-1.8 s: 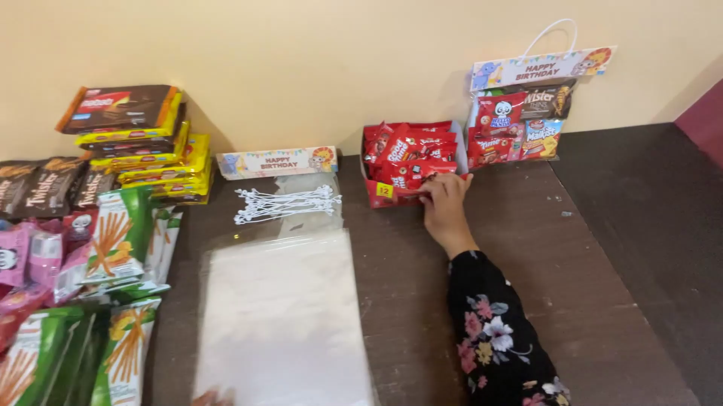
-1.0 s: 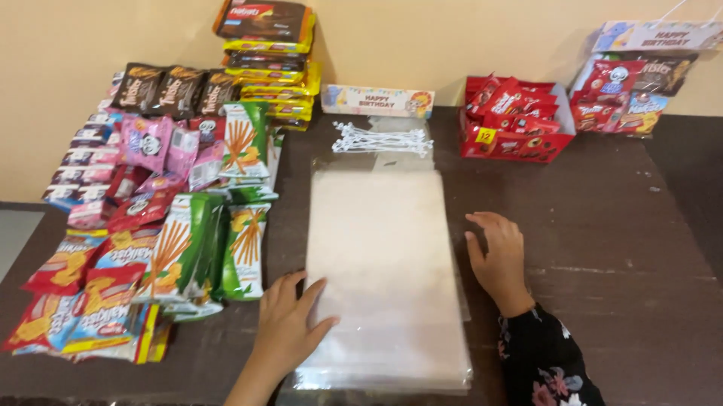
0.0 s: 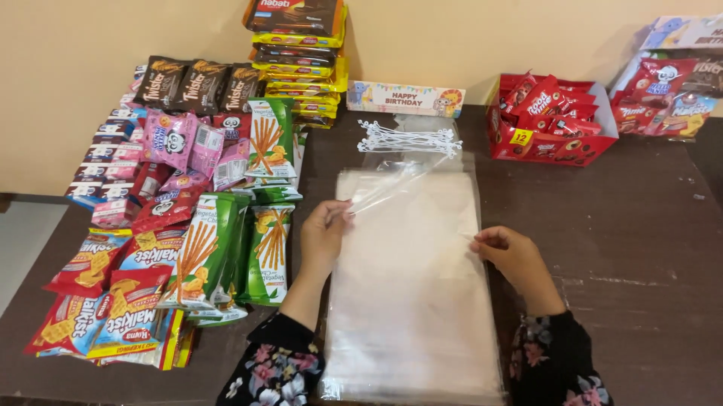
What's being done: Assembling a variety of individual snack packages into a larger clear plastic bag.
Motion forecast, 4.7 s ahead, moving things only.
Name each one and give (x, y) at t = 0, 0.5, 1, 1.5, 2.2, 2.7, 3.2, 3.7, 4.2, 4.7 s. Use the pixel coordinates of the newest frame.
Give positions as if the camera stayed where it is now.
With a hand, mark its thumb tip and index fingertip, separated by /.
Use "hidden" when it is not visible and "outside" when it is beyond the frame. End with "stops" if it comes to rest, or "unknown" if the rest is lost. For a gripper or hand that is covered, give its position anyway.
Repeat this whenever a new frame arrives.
clear plastic bag: (409, 271) (420, 289) (419, 320) (450, 283) (479, 221) (424, 278) (415, 282) stops
green vegetable cheese stick packet: (203, 250) (203, 250) (203, 250) (203, 250) (203, 250) (203, 250) (203, 250) (203, 250) (210, 244) (270, 240)
left hand: (346, 214)/(350, 204) (364, 236)/(369, 227) (379, 255)/(397, 259) (339, 209)/(340, 195) (362, 228)/(359, 209) (401, 260)/(393, 233) (395, 276)/(404, 262) (391, 269)/(390, 248) (227, 265)/(174, 248) (264, 295)/(243, 265)
right hand: (474, 249)/(477, 238) (530, 224)/(541, 189) (513, 272)/(475, 234) (525, 229)/(520, 225) (547, 223)/(543, 217) (481, 338)/(476, 340) (523, 342)/(548, 312) (410, 358)/(414, 312) (529, 327)/(535, 309) (532, 326)/(528, 311)

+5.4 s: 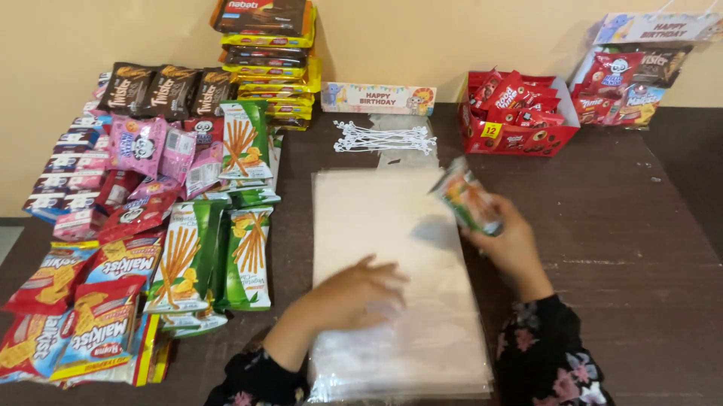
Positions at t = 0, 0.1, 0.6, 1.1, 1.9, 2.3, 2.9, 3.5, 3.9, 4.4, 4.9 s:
clear plastic bag: (395, 280) (393, 278) (384, 256) (376, 226) (372, 240) (378, 243) (373, 241) (381, 249) (386, 252) (385, 266) (389, 271)
green vegetable cheese stick packet: (467, 200) (508, 194) (539, 189) (529, 195) (439, 312) (439, 312) (439, 313) (444, 323) (464, 382) (509, 369) (478, 329)
left hand: (387, 322)/(400, 314) (398, 355)/(420, 319) (410, 323)/(422, 282) (402, 284)/(419, 271) (398, 265)/(413, 243) (410, 287)/(429, 266) (412, 277)/(411, 256) (415, 284)/(423, 279) (437, 328)/(432, 327) (439, 323)/(442, 321) (455, 342)/(456, 338)
right hand: (459, 234)/(482, 200) (496, 212)/(516, 189) (527, 211)/(547, 185) (522, 218)/(536, 186) (473, 339)/(423, 267) (478, 331)/(433, 271) (472, 334)/(429, 268) (484, 343)/(435, 282) outside/(464, 349) outside/(511, 362) (481, 367)/(492, 329)

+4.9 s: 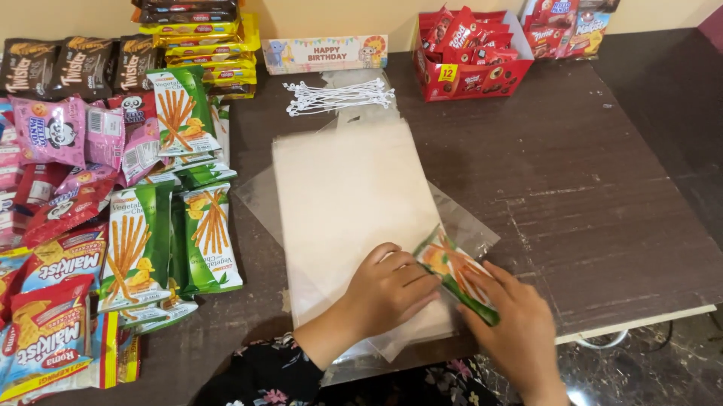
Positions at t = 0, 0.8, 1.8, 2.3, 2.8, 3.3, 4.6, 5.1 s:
green vegetable cheese stick packet: (458, 274) (458, 264) (426, 208) (445, 227) (435, 222) (420, 198) (416, 199) (399, 187)
left hand: (436, 288)/(437, 283) (435, 297)/(437, 244) (444, 323)/(448, 261) (455, 355)/(465, 293) (425, 280)/(413, 228) (427, 286)/(418, 230) (437, 320)/(458, 279) (439, 318)/(459, 278)
right hand: (464, 308)/(471, 271) (501, 312)/(485, 279) (455, 280)/(456, 247) (477, 307)/(475, 278) (457, 318)/(460, 270) (427, 303)/(439, 241) (435, 282)/(423, 242) (409, 259)/(404, 221)

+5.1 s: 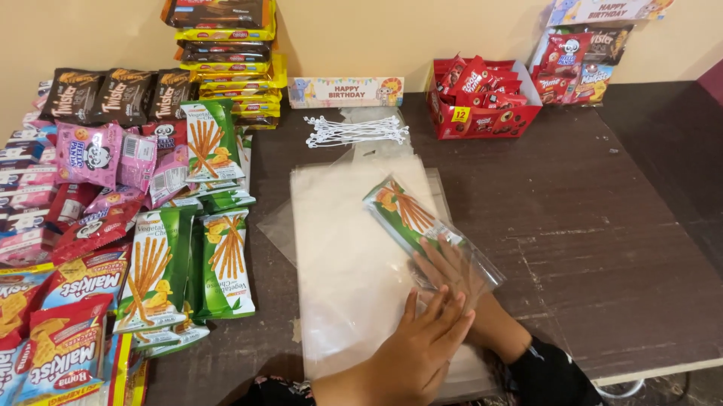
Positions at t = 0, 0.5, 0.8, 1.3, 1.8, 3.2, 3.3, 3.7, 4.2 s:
clear plastic bag: (381, 257) (379, 253) (376, 251) (379, 248) (390, 253) (393, 283) (393, 285) (387, 290) (414, 271)
green vegetable cheese stick packet: (411, 220) (389, 204) (384, 201) (381, 202) (387, 203) (381, 211) (378, 212) (367, 207) (403, 192)
left hand: (451, 354)/(471, 314) (453, 352)/(472, 315) (445, 345)/(454, 291) (407, 376)/(418, 336) (424, 337)/(454, 316) (468, 400)/(477, 376) (469, 405)/(478, 378) (463, 399)/(475, 383) outside/(461, 353)
right hand: (420, 292)/(415, 254) (402, 263)/(392, 232) (405, 253)/(397, 222) (391, 257)/(383, 217) (418, 266)/(392, 231) (407, 248)/(394, 232) (400, 253)/(390, 228) (389, 252)/(380, 222) (414, 239)/(401, 218)

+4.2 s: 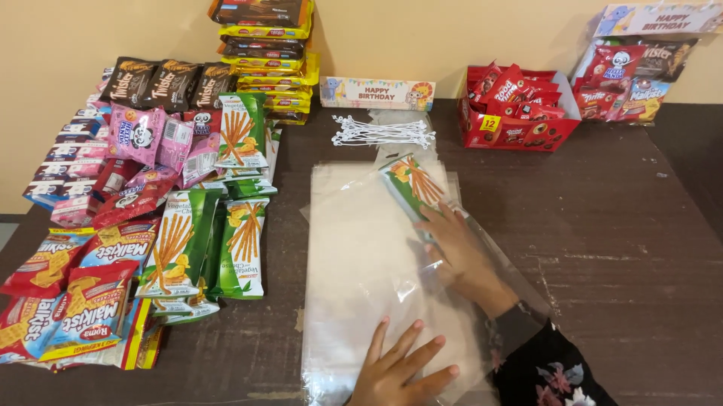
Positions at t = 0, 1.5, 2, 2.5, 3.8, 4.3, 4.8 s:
clear plastic bag: (420, 276) (419, 270) (423, 262) (420, 266) (412, 257) stops
left hand: outside/(456, 365) (414, 324)/(420, 262) (408, 233)/(395, 203) (406, 229)/(393, 204) (396, 234)/(389, 198) (340, 200)/(332, 186) (353, 211)/(343, 189)
right hand: (426, 244)/(415, 222) (421, 246)/(421, 220) (415, 244)/(419, 215) (419, 257)/(410, 231) (425, 350)/(418, 293) (409, 367)/(406, 314) (495, 377)/(480, 347)

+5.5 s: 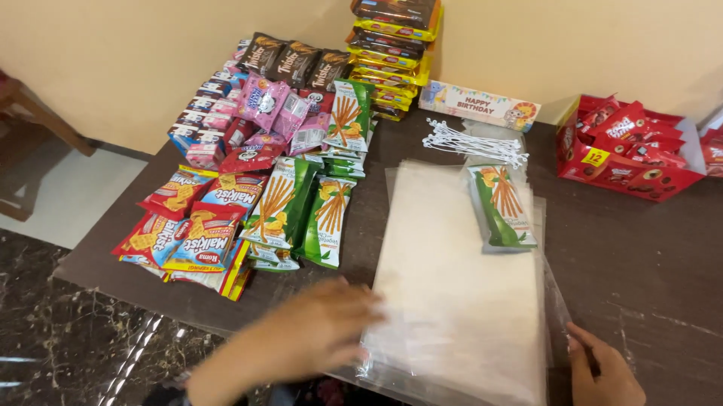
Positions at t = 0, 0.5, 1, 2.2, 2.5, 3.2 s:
red Hello Panda packet: (253, 155) (253, 155) (253, 155) (256, 140) (266, 140) (258, 159)
left hand: (366, 357)/(384, 322) (181, 164)/(198, 155) (156, 177)/(152, 171) (246, 146)/(252, 136) (254, 138)/(248, 148) (328, 266)/(330, 215)
right hand: (577, 341)/(572, 325) (549, 349)/(553, 338) (551, 354)/(556, 336) (543, 353)/(552, 336) stops

